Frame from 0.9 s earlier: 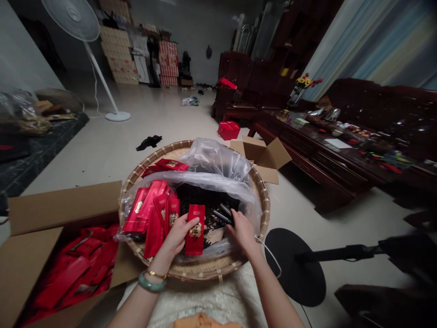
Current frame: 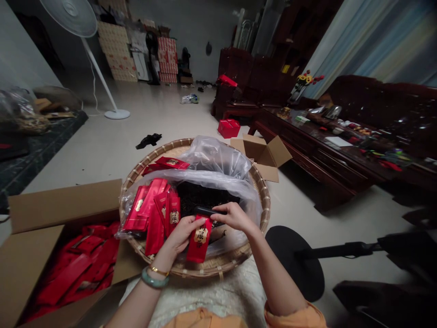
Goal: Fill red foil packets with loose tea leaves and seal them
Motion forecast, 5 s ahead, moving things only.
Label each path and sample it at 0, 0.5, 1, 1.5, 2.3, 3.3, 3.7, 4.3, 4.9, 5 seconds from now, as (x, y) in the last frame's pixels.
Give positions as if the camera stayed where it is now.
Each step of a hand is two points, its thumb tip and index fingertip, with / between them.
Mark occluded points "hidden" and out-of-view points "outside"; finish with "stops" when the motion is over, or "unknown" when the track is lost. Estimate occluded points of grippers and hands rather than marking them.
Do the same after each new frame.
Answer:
red foil packet with gold label: (199, 240) (199, 235) (197, 233) (196, 229) (196, 233) (191, 225) (198, 232) (197, 177) (195, 169) (195, 169)
red foil packet with gold label: (173, 210) (173, 210) (173, 210) (173, 210) (173, 210) (173, 210) (173, 210) (173, 210) (171, 221) (175, 220)
black corded handheld heat sealer: (214, 214) (215, 212) (213, 211) (214, 208) (213, 212) (224, 219) (229, 227) stops
left hand: (206, 220)/(207, 222) (202, 203)/(206, 206) (201, 201)/(202, 207) (206, 218)/(207, 218) (202, 202)/(206, 206) (196, 202)/(195, 205) (201, 203)/(202, 210) (175, 203)/(171, 196) (172, 209)/(170, 200) (176, 208)/(173, 198)
right hand: (211, 217)/(209, 216) (210, 214)/(208, 214) (205, 208)/(206, 213) (210, 201)/(213, 214) (206, 210)/(207, 214) (217, 221)/(223, 216) (202, 206)/(202, 206) (219, 171)/(222, 172) (190, 210)/(188, 199) (187, 212)/(185, 196)

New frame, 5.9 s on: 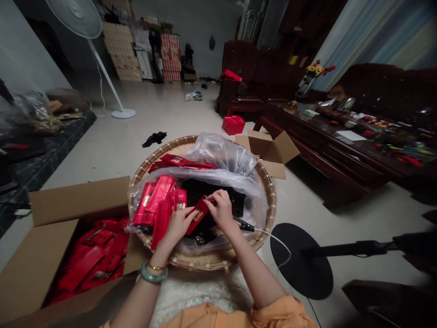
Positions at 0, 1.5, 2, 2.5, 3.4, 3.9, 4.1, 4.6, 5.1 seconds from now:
red foil packet with gold label: (197, 215) (203, 210) (202, 215) (206, 217) (197, 203) (193, 201) (193, 200) (192, 200) (189, 201)
black corded handheld heat sealer: (241, 223) (241, 223) (241, 223) (241, 223) (241, 223) (235, 212) (244, 215) stops
left hand: (198, 212)/(200, 212) (185, 198)/(189, 198) (188, 200)/(192, 204) (199, 211)/(198, 199) (197, 210)/(197, 193) (197, 206)/(192, 191) (197, 205)/(190, 191) (196, 205)/(190, 190) (194, 204)/(185, 190)
right hand: (205, 200)/(205, 202) (211, 215)/(206, 208) (213, 215)/(203, 210) (217, 207)/(203, 217) (221, 195)/(210, 197) (236, 213)/(235, 195) (212, 224)/(212, 201) (195, 238)/(192, 211) (201, 227)/(193, 214)

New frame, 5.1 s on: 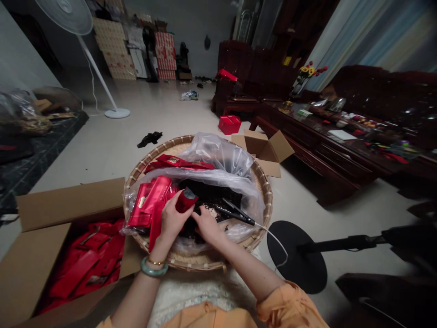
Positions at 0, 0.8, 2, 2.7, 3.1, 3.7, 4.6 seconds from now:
red foil packet with gold label: (186, 201) (192, 204) (201, 205) (201, 205) (196, 205) (185, 203) (195, 204)
handful of dark tea leaves: hidden (216, 207) (210, 195) hidden hidden hidden hidden
left hand: (192, 204)/(182, 190) (198, 208)/(190, 193) (204, 211)/(199, 194) (204, 210)/(198, 195) (201, 207)/(193, 191) (192, 205)/(181, 192) (199, 207)/(193, 192)
right hand: (199, 227)/(190, 214) (222, 194)/(218, 195) (224, 179)/(209, 185) (217, 182)/(207, 187) (210, 191)/(206, 188) (203, 199)/(200, 188) (212, 190)/(213, 186)

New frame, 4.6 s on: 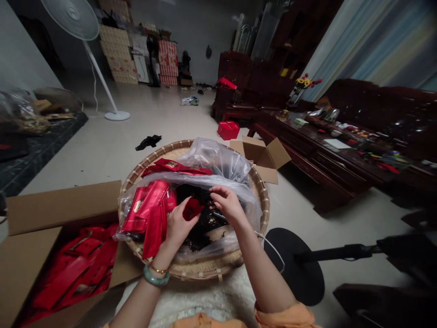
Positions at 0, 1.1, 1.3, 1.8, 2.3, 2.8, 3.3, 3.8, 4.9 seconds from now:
red foil packet with gold label: (192, 210) (196, 212) (196, 212) (194, 213) (196, 213) (197, 216) (198, 221) (201, 221) (198, 217)
left hand: (196, 213)/(190, 197) (191, 207)/(198, 201) (190, 207)/(198, 203) (189, 207)/(194, 207) (189, 207)/(194, 208) (189, 213)/(195, 213) (187, 220)/(195, 217) (198, 208)/(196, 208) (194, 215)/(194, 201)
right hand: (209, 195)/(210, 191) (202, 197)/(204, 194) (202, 198)/(203, 195) (199, 207)/(194, 205) (201, 208)/(194, 201) (212, 213)/(201, 211) (202, 220)/(202, 220) (201, 207)/(203, 205) (203, 211)/(199, 207)

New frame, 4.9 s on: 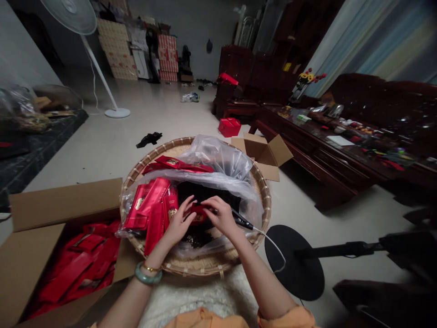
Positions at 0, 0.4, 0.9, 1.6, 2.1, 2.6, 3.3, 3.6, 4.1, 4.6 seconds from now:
red foil packet with gold label: (199, 214) (196, 218) (185, 215) (184, 219) (201, 218) (198, 220) (196, 225) (199, 232) (200, 224) (198, 225)
black corded handheld heat sealer: (241, 220) (241, 220) (241, 220) (241, 220) (222, 215) (217, 213) (241, 220) stops
left hand: (195, 213)/(195, 199) (188, 217)/(195, 208) (179, 207)/(178, 210) (183, 210)/(185, 210) (199, 213)/(205, 214) (196, 213)/(200, 215) (197, 208)/(196, 200) (200, 209)/(197, 209) (207, 220)/(206, 221) (200, 214)/(203, 217)
right hand: (204, 209)/(200, 204) (204, 213)/(197, 210) (193, 238)/(190, 223) (206, 224)/(203, 222) (209, 203)/(209, 200) (209, 201)/(205, 199) (200, 209)/(201, 213) stops

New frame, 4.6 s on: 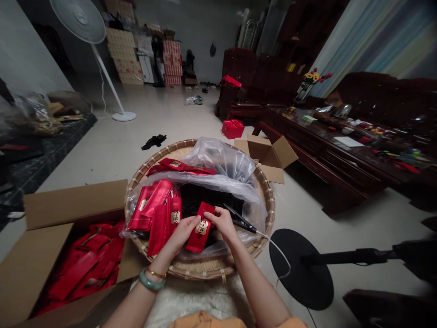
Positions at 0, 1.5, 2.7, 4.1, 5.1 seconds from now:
red foil packet with gold label: (201, 228) (207, 237) (219, 205) (210, 209) (228, 204)
left hand: (203, 217)/(206, 219) (210, 231)/(207, 231) (204, 195)/(203, 204) (197, 209)/(199, 205) (192, 209)/(194, 206)
right hand: (204, 213)/(206, 216) (209, 232)/(211, 236) (229, 211)/(220, 201) (212, 217)/(214, 197) (246, 202)/(232, 192)

